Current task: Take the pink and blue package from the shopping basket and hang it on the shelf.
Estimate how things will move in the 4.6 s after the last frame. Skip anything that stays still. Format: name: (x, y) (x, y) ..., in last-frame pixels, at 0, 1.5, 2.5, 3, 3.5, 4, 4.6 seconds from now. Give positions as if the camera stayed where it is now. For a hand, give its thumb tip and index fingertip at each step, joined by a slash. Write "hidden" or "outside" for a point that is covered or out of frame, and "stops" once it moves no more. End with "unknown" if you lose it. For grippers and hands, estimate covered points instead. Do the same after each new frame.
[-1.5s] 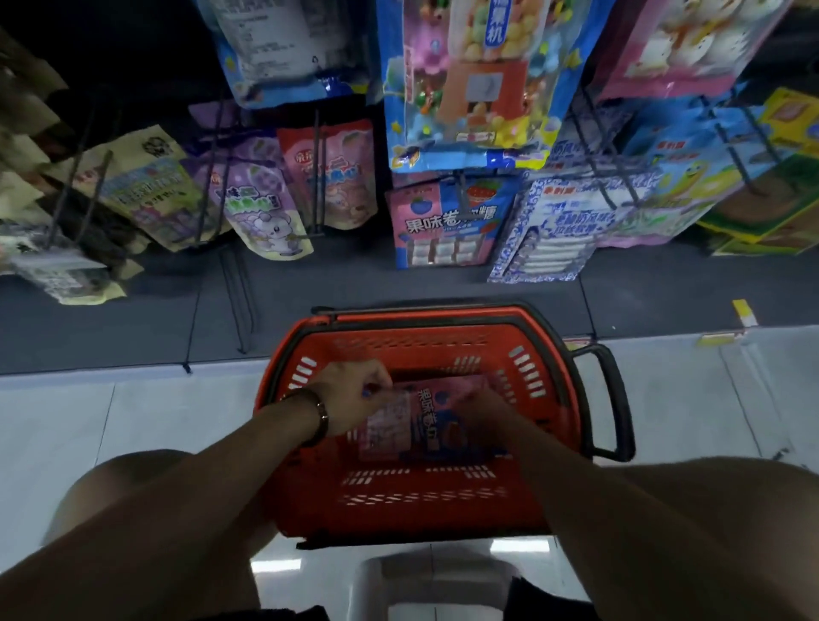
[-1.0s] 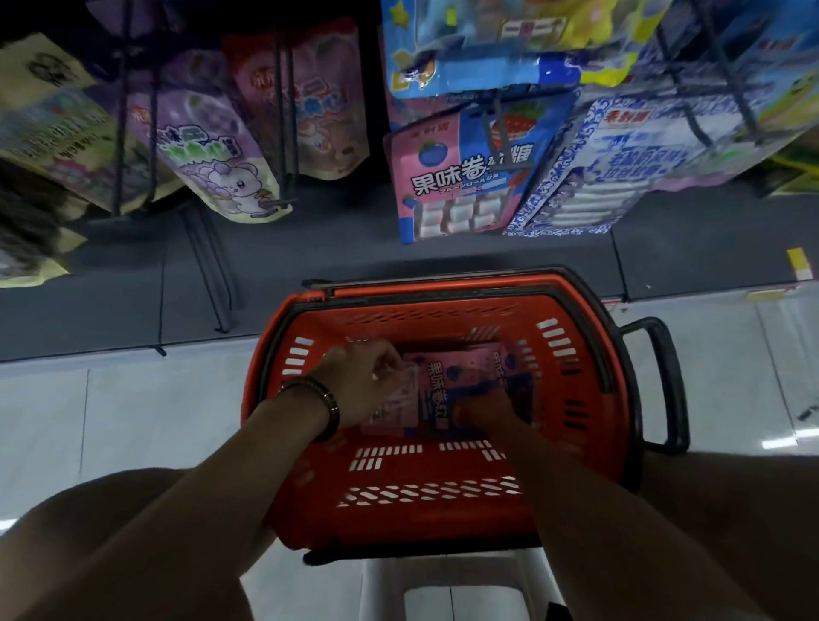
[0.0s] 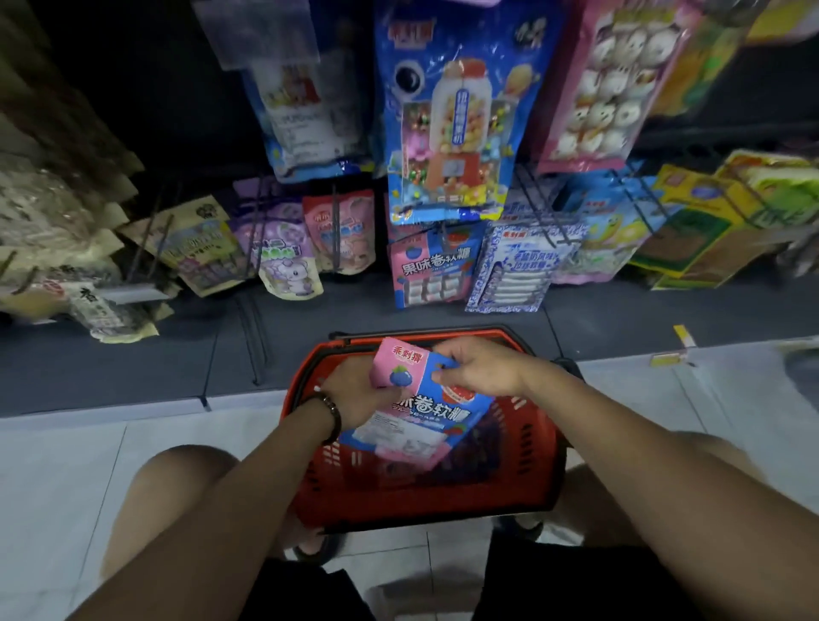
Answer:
pink and blue candy package: (416, 405) (440, 368) (447, 277) (452, 264) (444, 257) (442, 267) (441, 255)
pink and blue candy package: (463, 458) (463, 458) (463, 458) (463, 458) (463, 458) (463, 458) (434, 456)
left hand: (407, 394)/(402, 380) (399, 333)/(409, 329) (419, 265)/(426, 266) (418, 259)/(429, 262) (414, 241)/(411, 257) (410, 274)/(394, 287) (404, 388)/(407, 386)
right hand: (429, 379)/(435, 385) (481, 316)/(476, 305) (477, 259)/(473, 266) (480, 248)/(475, 253) (471, 265)/(474, 245) (457, 322)/(453, 321) (463, 438)/(466, 439)

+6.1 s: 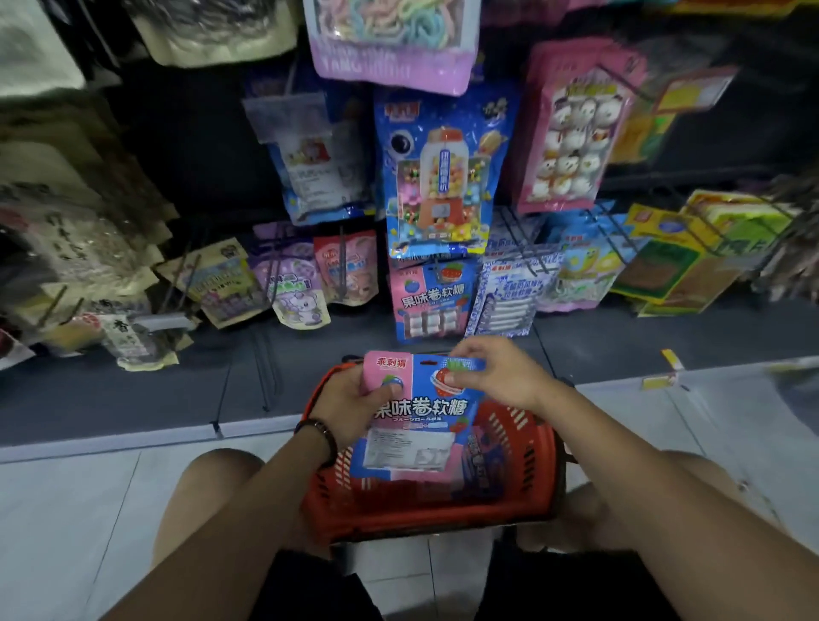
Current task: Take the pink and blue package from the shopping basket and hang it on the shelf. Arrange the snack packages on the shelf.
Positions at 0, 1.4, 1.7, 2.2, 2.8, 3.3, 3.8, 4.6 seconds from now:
pink and blue candy package: (417, 416) (436, 371) (439, 328) (444, 293) (445, 280) stops
pink and blue candy package: (468, 466) (468, 466) (468, 466) (468, 466) (468, 466) (468, 466) (468, 466) (445, 456)
left hand: (400, 388)/(398, 381) (397, 324)/(407, 338) (404, 320)/(408, 317) (411, 301)/(419, 300) (408, 287)/(417, 296) (406, 278)/(406, 289) (421, 351)/(418, 352) (425, 418)/(425, 419)
right hand: (444, 377)/(448, 367) (478, 314)/(473, 312) (483, 314)/(479, 313) (474, 302)/(470, 304) (470, 282)/(469, 290) (473, 290)/(471, 281) (465, 376)/(463, 384) (455, 481)/(463, 477)

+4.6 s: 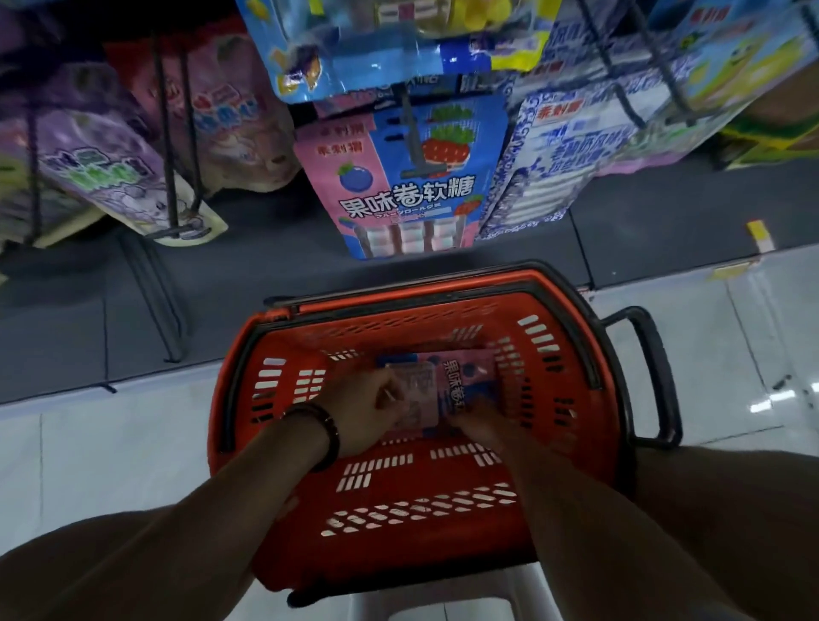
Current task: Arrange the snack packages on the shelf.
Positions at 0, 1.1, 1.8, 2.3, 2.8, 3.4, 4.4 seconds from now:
pink and blue candy package: (435, 391) (418, 398) (425, 444) (406, 427) (427, 406) (427, 289) (406, 204)
left hand: (405, 398)/(405, 394) (378, 416)/(367, 382) (332, 490)/(339, 457) outside/(426, 565) (363, 544)/(366, 476) (353, 326)/(357, 320) (349, 161)/(349, 184)
right hand: (449, 423)/(458, 409) (436, 408)/(419, 398) (508, 492)/(490, 453) outside/(430, 594) (616, 439)/(608, 346) (545, 281)/(547, 280) (483, 151)/(491, 200)

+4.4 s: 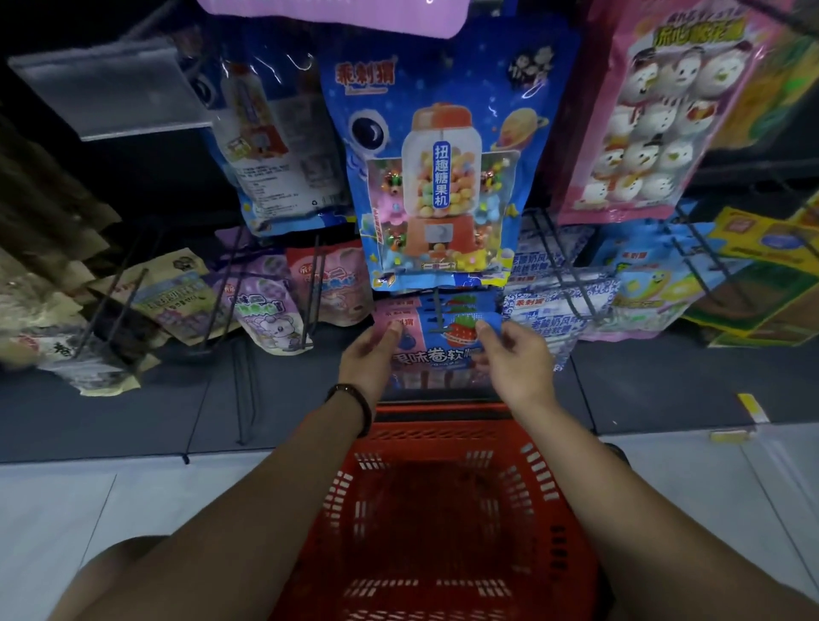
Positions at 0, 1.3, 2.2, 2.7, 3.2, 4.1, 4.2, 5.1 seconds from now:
pink and blue candy package: (435, 346) (436, 319) stops
blue and white patterned candy package: (554, 311) (554, 311) (549, 323) (542, 305) (534, 282) (558, 294) stops
left hand: (402, 319)/(400, 330) (429, 359)/(419, 298) (513, 413)/(515, 366) (545, 376)/(536, 305) (542, 344)/(529, 270) (497, 379)/(506, 338) (470, 356)/(473, 287) (431, 264)/(431, 144)
right hand: (480, 321)/(487, 349) (438, 352)/(450, 296) (558, 367)/(560, 346) (558, 339)/(575, 294) (555, 314)/(569, 269) (529, 369)/(523, 337) (523, 327)/(524, 272) (471, 237)/(472, 117)

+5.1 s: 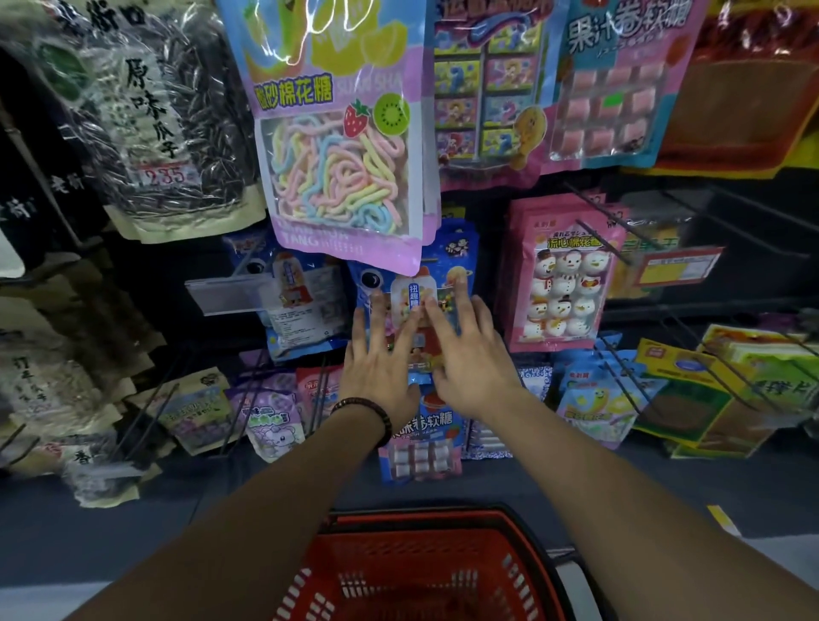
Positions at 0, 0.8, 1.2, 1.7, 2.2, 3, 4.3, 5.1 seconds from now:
blue gumball machine candy bag: (415, 307) (407, 310) (393, 305) stops
pastel marshmallow rope bag: (333, 122) (333, 122) (338, 97) (349, 127) (349, 106) (332, 75) (318, 66) (318, 66)
cream-edged sunflower seed bag: (151, 115) (151, 115) (151, 115) (151, 115) (151, 115) (151, 115) (128, 80) (65, 43)
left hand: (411, 384)/(410, 305) (378, 412)/(381, 361) (279, 240)/(299, 130) (315, 184)/(292, 2) (336, 159)/(320, 9) (228, 167)/(205, 55) (152, 149)/outside outside
right hand: (438, 365)/(435, 290) (428, 377)/(412, 322) (341, 186)/(319, 48) (356, 156)/outside (363, 123)/outside (311, 167)/(292, 62) (162, 135)/outside outside

